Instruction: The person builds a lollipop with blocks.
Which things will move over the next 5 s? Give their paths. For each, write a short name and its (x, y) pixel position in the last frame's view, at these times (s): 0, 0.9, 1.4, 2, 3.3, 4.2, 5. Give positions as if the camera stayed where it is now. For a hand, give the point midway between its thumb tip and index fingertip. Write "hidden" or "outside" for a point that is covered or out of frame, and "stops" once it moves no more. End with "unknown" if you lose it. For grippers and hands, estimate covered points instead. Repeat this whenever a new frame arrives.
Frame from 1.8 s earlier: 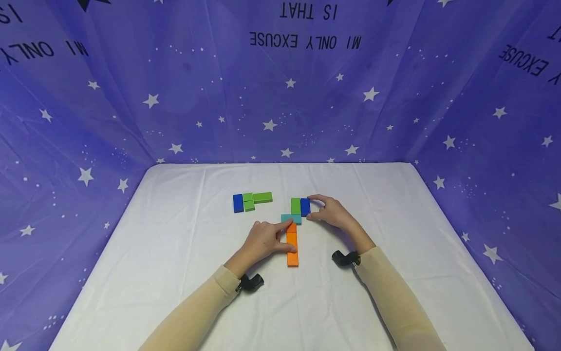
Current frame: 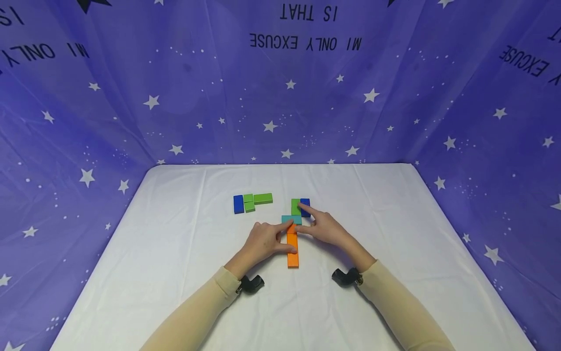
small green cube block: (250, 207) (250, 207) (250, 207) (250, 207) (250, 206) (252, 209) (265, 205)

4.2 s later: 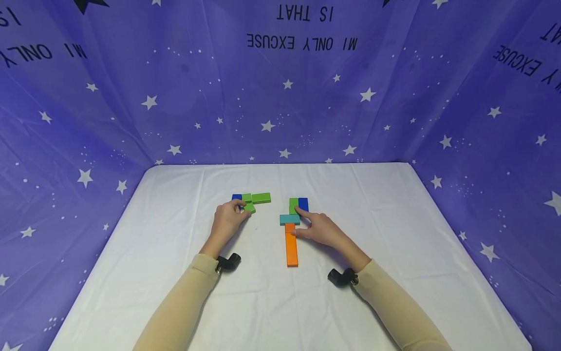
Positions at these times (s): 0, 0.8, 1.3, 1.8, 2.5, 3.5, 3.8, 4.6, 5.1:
small green cube block: (250, 209) (263, 205) (277, 207) (282, 208) stops
left hand: (246, 209) (261, 205) (275, 209) (279, 210) (281, 211) (264, 196) (254, 195) (242, 197) (242, 198)

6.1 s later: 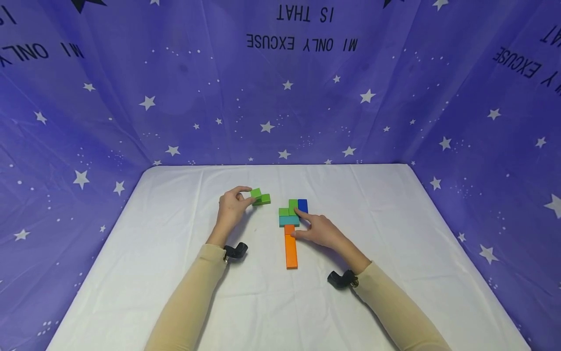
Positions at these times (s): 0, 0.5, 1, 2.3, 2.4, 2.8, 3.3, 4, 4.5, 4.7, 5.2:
small green cube block: (256, 194) (273, 197) (279, 200) (284, 204) stops
left hand: (252, 194) (269, 198) (275, 201) (279, 203) (280, 204) (277, 199) (264, 189) (231, 184) (223, 189) (224, 192) (230, 200)

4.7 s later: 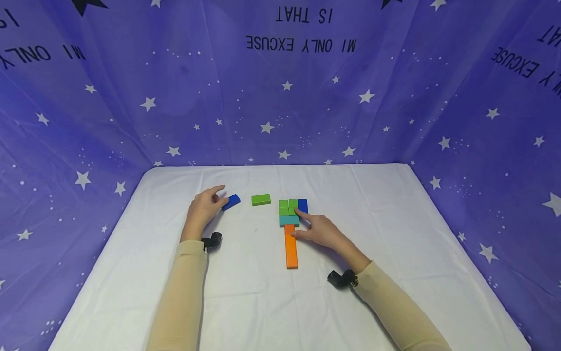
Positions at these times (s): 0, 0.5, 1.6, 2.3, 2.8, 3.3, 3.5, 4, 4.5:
blue rectangular block: (231, 202) (233, 203) (236, 204) (256, 204) (268, 207) (272, 209) stops
left hand: (224, 192) (230, 200) (232, 206) (253, 205) (265, 209) (269, 212) stops

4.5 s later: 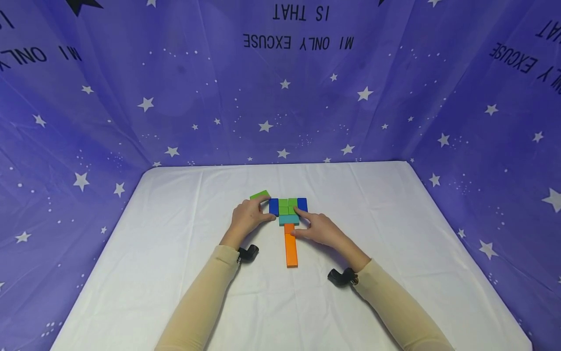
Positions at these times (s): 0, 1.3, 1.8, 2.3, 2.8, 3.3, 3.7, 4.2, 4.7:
green rectangular block: (259, 196) (259, 196) (260, 196) (258, 195) (259, 191) (271, 187) (279, 189) (284, 190) (286, 194)
left hand: (271, 208) (253, 198) (252, 200) (250, 198) (251, 193) (263, 189) (271, 189) (276, 190) (279, 193)

